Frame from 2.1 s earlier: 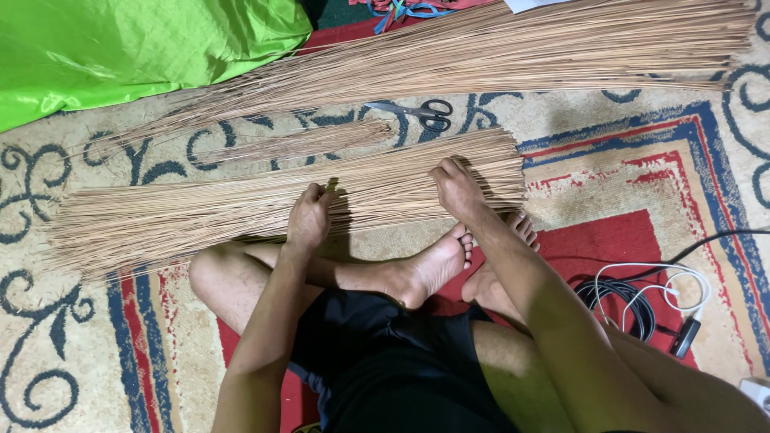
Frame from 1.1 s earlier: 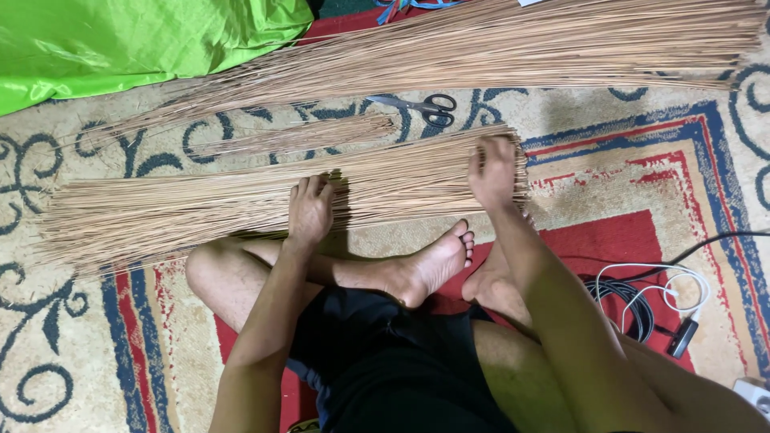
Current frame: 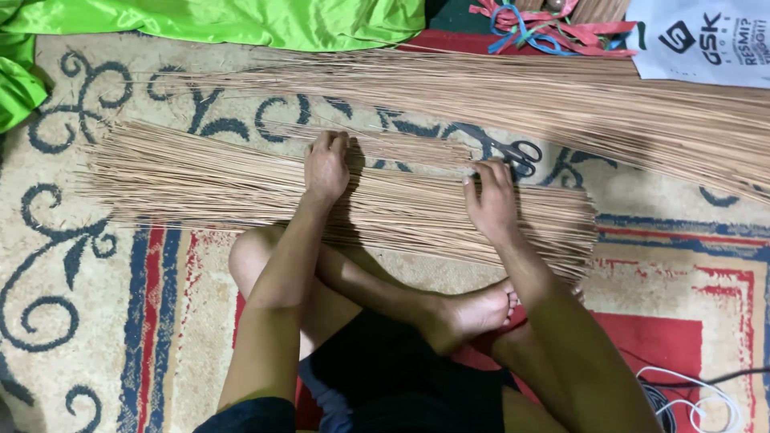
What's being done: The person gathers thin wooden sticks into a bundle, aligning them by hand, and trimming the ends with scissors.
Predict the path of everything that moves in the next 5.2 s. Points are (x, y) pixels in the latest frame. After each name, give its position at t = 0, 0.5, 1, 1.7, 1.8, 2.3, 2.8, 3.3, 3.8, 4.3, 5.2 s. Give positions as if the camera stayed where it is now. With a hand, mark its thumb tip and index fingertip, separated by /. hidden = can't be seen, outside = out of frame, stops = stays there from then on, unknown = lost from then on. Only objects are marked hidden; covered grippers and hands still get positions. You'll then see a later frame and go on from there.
left hand: (341, 155)/(345, 144) (346, 141)/(346, 130) (318, 109)/(323, 104) (336, 105)/(332, 104) (338, 107)/(332, 104) (310, 110)/(305, 111) (358, 130)/(349, 128) (339, 104)/(340, 105) (339, 103)/(336, 102) (337, 104)/(335, 104) (366, 162)/(370, 125)
right hand: (467, 178)/(472, 166) (383, 146)/(390, 123) (379, 135)/(385, 117) (380, 134)/(387, 117) (380, 134)/(387, 117) (385, 137)/(388, 121) (399, 131)/(394, 119) (399, 137)/(396, 122) (400, 139)/(396, 130) (401, 142)/(395, 131) (418, 150)/(412, 127)

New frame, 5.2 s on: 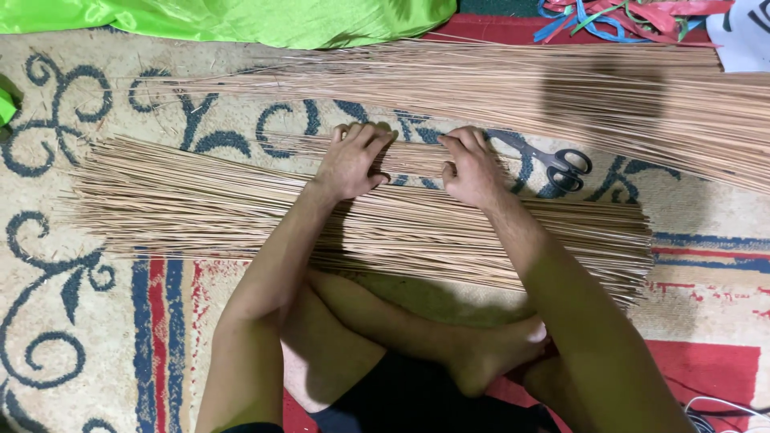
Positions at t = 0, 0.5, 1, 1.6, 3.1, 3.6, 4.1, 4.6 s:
few long thin wooden sticks: hidden hidden hidden hidden (434, 149) (462, 212) (486, 226) (502, 243)
left hand: (386, 184)/(391, 140) (389, 173)/(393, 142) (399, 119)/(395, 116) (396, 111)/(396, 112) (394, 148)/(396, 150) (422, 222)/(420, 217) (404, 228)/(402, 218) (472, 251)/(474, 246)
right hand: (447, 168)/(440, 141) (436, 178)/(437, 144) (456, 159)/(453, 140) (458, 161)/(456, 143) (460, 162)/(460, 144) (502, 217)/(496, 210) (567, 239)/(563, 233) (526, 256)/(523, 250)

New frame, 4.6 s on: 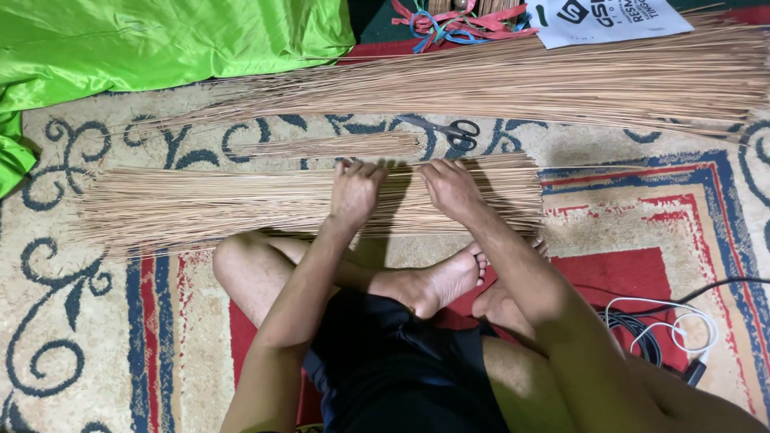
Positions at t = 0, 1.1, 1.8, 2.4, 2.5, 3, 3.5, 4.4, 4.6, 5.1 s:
few long thin wooden sticks: (403, 170) (411, 180) (415, 174) (413, 169) (415, 168) (415, 169) (417, 163) (415, 166) (415, 166) (428, 187)
left hand: (381, 177)/(384, 176) (386, 188)/(385, 189) (405, 185)/(403, 188) (391, 192)/(407, 180) (388, 191)/(406, 178) (393, 177)/(396, 178) (394, 173)/(396, 171) (397, 174)/(399, 179) (394, 172)/(395, 179) (415, 192)/(412, 198)
right hand: (424, 178)/(422, 175) (441, 187)/(439, 185) (529, 188)/(525, 186) (520, 175)/(527, 179) (522, 178)/(528, 181) (540, 181)/(535, 171) (546, 149)/(554, 145) (545, 151)/(559, 144) (548, 138)/(564, 139) (442, 196)/(433, 192)

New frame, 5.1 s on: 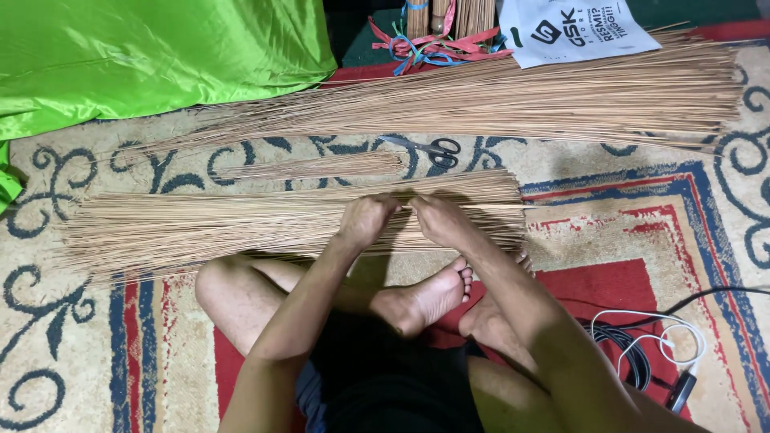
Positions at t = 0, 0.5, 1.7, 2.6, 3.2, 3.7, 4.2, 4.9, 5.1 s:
few long thin wooden sticks: (405, 206) (407, 203) (493, 203) (491, 220) (490, 225) (483, 220) (479, 207) (468, 172) (470, 173)
left hand: (392, 211)/(390, 216) (375, 216)/(376, 214) (355, 221)/(356, 213) (381, 223)/(386, 220) (374, 222)/(376, 222) (369, 217)/(359, 205) (355, 190)/(355, 179) (349, 167)/(345, 157) (354, 166)/(351, 156)
right hand: (419, 214)/(410, 210) (432, 212)/(429, 209) (460, 209)/(458, 207) (419, 223)/(417, 222) (401, 227)/(399, 230) (386, 210)/(380, 220) (388, 195)/(387, 205) (448, 163)/(456, 156) (448, 162)/(451, 149)

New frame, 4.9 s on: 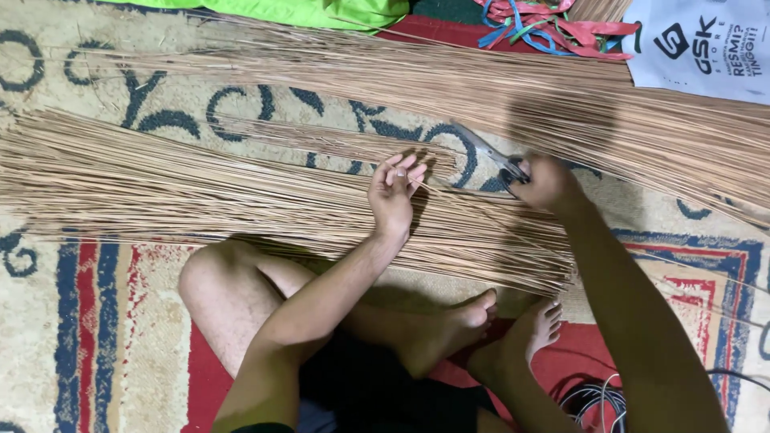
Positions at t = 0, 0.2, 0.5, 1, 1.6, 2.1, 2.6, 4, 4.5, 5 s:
black-handled scissors: (502, 160) (501, 165) (465, 169) (446, 157) (424, 149) (417, 151) (404, 159) (493, 151) stops
few long thin wooden sticks: (553, 229) (557, 231) (546, 234) (529, 242) (524, 242) (523, 242) (512, 227) (530, 222) (515, 231) (569, 274)
left hand: (399, 169)/(398, 155) (405, 168)/(404, 154) (402, 170)/(403, 155) (407, 171)/(408, 159) (407, 169)/(412, 162) (404, 171)/(410, 165) (401, 176)/(402, 175) (389, 176)/(388, 165) (334, 175)/(329, 164) (422, 256)/(447, 229)
right hand: (515, 189)/(525, 180) (520, 194)/(528, 176) (472, 208)/(495, 183) (466, 165)/(488, 158) (453, 155)/(469, 151) (435, 161)/(466, 147) (425, 170)/(443, 152) (516, 171)/(520, 163) (485, 230)/(476, 226) (455, 257)/(444, 244)

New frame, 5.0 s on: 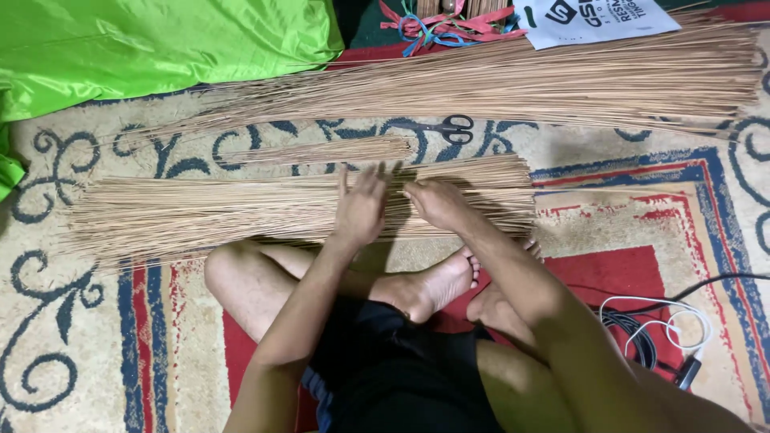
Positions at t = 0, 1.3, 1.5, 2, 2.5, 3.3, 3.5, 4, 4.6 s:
left hand: (380, 198)/(393, 173) (356, 204)/(362, 199) (362, 204)/(372, 200) (365, 203)/(374, 202) (372, 197)/(371, 193) (302, 134)/(297, 130) (304, 136)/(298, 132) (318, 131)/(315, 129) (322, 110)/(322, 110)
right hand: (412, 200)/(403, 193) (437, 199)/(437, 196) (437, 194)/(434, 192) (457, 195)/(454, 192) (461, 188)/(460, 184) (355, 140)/(355, 135) (357, 139)/(355, 134) (363, 136)/(363, 131) (368, 135)/(368, 131)

